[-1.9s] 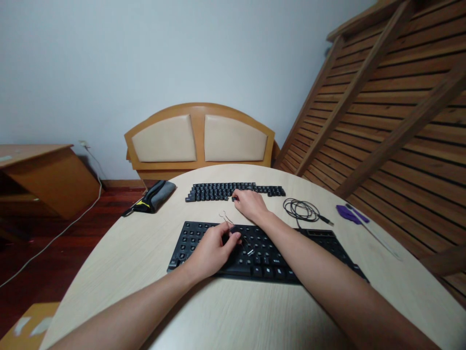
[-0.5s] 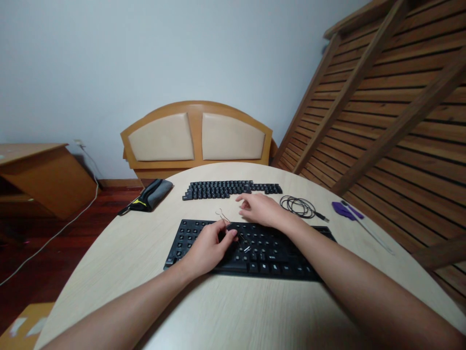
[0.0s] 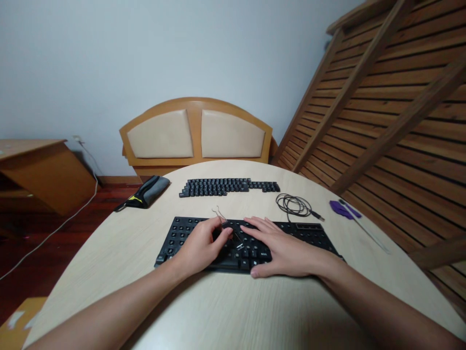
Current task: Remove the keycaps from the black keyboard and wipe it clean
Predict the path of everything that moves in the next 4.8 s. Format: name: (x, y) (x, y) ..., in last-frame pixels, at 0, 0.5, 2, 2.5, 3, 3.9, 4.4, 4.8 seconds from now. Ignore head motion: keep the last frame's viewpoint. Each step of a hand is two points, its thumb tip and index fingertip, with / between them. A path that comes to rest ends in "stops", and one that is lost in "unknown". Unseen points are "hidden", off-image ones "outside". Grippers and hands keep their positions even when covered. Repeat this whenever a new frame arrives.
small black keycap: hidden (239, 254) (239, 254) (240, 253) (242, 248) (239, 249) (248, 239) (242, 200)
left hand: (232, 229)/(232, 236) (234, 230)/(235, 239) (241, 235)/(238, 245) (239, 236)/(236, 245) (238, 236)/(234, 246) (237, 235)/(236, 245) stops
right hand: (254, 280)/(240, 228) (245, 274)/(237, 242) (245, 260)/(239, 254) (245, 261)/(240, 253) (247, 260)/(242, 245) (244, 259)/(239, 253) (248, 240)/(244, 237) (243, 204)/(239, 199)

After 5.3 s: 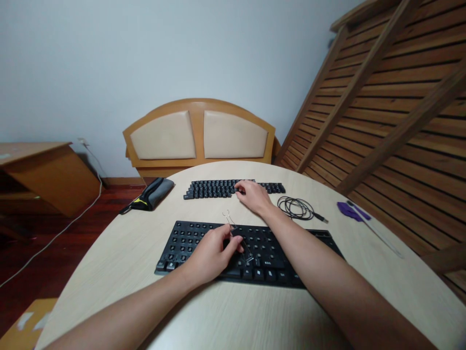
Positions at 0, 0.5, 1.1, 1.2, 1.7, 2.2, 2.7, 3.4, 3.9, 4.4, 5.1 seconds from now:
wire keycap puller with black handle: (236, 234) (235, 235) (236, 234) (236, 234) (237, 235) (237, 234) (248, 247) (243, 242) (248, 249) (246, 243) (244, 242)
left hand: (241, 236)/(240, 248) (241, 237)/(240, 248) (241, 236)/(240, 247) (241, 237)/(240, 247) (241, 237)/(240, 248) (242, 237)/(242, 250) (250, 251)/(250, 260) (248, 247)/(248, 256) (251, 253)/(250, 262) (250, 247)/(252, 259) (250, 246)/(251, 261)
right hand: (238, 192)/(235, 189) (239, 197)/(234, 193) (237, 197)/(233, 193) (237, 197)/(233, 192) (249, 217)/(245, 211) (258, 284)/(250, 241) (255, 288)/(250, 254) (257, 286)/(252, 264) (257, 283)/(251, 265) (257, 269)/(253, 262) (259, 272)/(257, 260)

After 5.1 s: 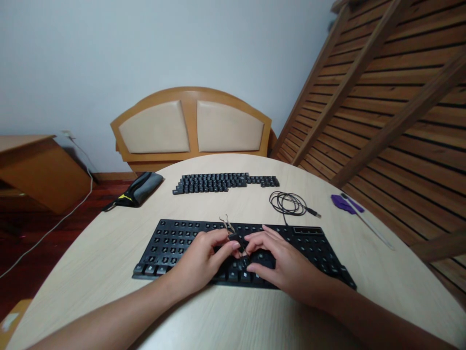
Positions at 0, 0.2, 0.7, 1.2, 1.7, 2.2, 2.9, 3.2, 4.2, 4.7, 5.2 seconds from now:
small black keycap: (245, 260) (245, 261) (244, 262) (246, 263) (252, 236) (239, 191) (232, 187) stops
left hand: (239, 242)/(240, 258) (238, 242)/(239, 257) (238, 246)/(239, 259) (237, 240)/(238, 254) (236, 238)/(236, 252) (236, 237)/(235, 251) (236, 238)/(234, 252) (236, 238)/(234, 252) (235, 238)/(234, 251) (235, 241)/(235, 250) (233, 248)/(229, 262)
right hand: (249, 268)/(247, 256) (248, 268)/(245, 262) (246, 272)/(242, 261) (245, 266)/(242, 265) (252, 240)/(245, 232) (241, 192)/(237, 188) (236, 190)/(231, 186) (235, 190)/(230, 187) (238, 215)/(234, 202) (247, 295)/(236, 239) (245, 292)/(240, 259)

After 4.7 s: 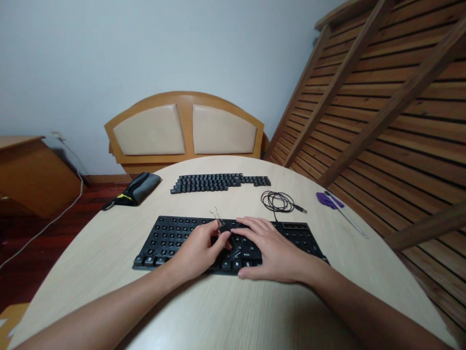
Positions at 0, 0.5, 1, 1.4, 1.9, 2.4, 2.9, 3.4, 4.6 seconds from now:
wire keycap puller with black handle: (224, 229) (224, 237) (222, 239) (226, 241) (225, 240) (225, 238) (215, 227) (217, 227) (220, 228)
wide black Shift keycap: (248, 255) (248, 255) (248, 255) (248, 255) (248, 255) (248, 251) (251, 227) (250, 229) (243, 193)
left hand: (230, 233)/(230, 241) (228, 238)/(225, 251) (228, 242)/(230, 237) (233, 246)/(236, 250) (231, 243)/(223, 261) (233, 239)/(224, 268) (224, 223)/(224, 246) (225, 226)/(226, 242) (226, 227)/(226, 241)
right hand: (241, 280)/(232, 232) (239, 278)/(235, 249) (240, 278)/(236, 253) (246, 267)/(240, 256) (245, 265)/(243, 259) (242, 263)/(245, 262) (246, 230)/(243, 230) (248, 237)/(241, 228) (245, 193)/(241, 192)

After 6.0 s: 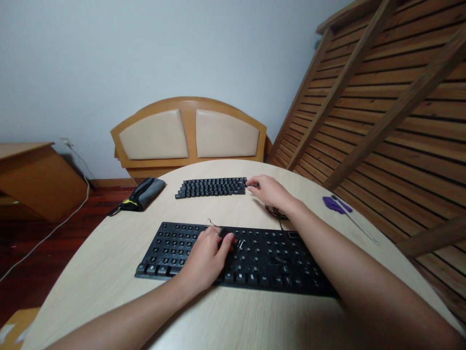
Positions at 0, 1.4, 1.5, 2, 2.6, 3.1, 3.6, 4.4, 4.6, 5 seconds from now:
black keyboard: (237, 256) (213, 263) (213, 264) (208, 273) (202, 275) stops
wire keycap puller with black handle: (225, 233) (233, 255) (236, 259) (236, 261) (240, 275) (240, 270) (237, 259) (230, 249) (237, 257) (236, 258)
left hand: (233, 234)/(232, 250) (243, 255)/(242, 274) (244, 259)/(243, 276) (246, 264)/(245, 277) (246, 276)/(248, 290) (248, 271)/(245, 289) (245, 263)/(247, 274) (240, 249)/(244, 262) (245, 259)/(241, 277) (246, 263)/(240, 278)
right hand: (249, 187)/(246, 186) (263, 298)/(249, 238) (267, 314)/(247, 242) (267, 326)/(241, 251) (263, 319)/(241, 258) (263, 317)/(241, 258) (259, 303)/(246, 271) (262, 303)/(254, 284) stops

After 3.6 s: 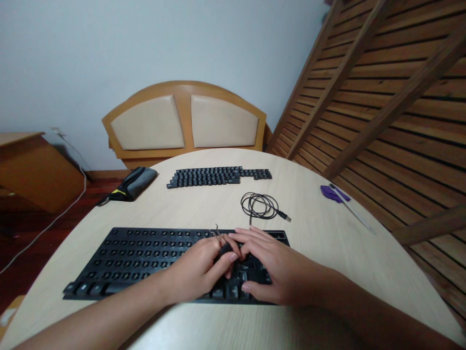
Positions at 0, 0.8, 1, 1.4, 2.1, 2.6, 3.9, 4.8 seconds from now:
wire keycap puller with black handle: (226, 249) (219, 239) (227, 246) (225, 248) (233, 267) (234, 266) (225, 236) (225, 233)
small black keycap: (244, 275) (244, 275) (244, 275) (244, 275) (244, 275) (244, 279) (237, 262) (252, 186)
left hand: (234, 252)/(236, 264) (228, 239)/(234, 252) (234, 249)/(230, 267) (235, 252)/(229, 267) (244, 276)/(244, 274) (243, 275)/(244, 278) (234, 242)/(236, 252) (234, 236)/(232, 249)
right hand: (247, 292)/(236, 260) (250, 292)/(244, 273) (251, 293)/(245, 274) (251, 291)/(245, 274) (250, 292)/(241, 271) (250, 291)/(241, 275) (239, 268)/(234, 263) (253, 188)/(249, 184)

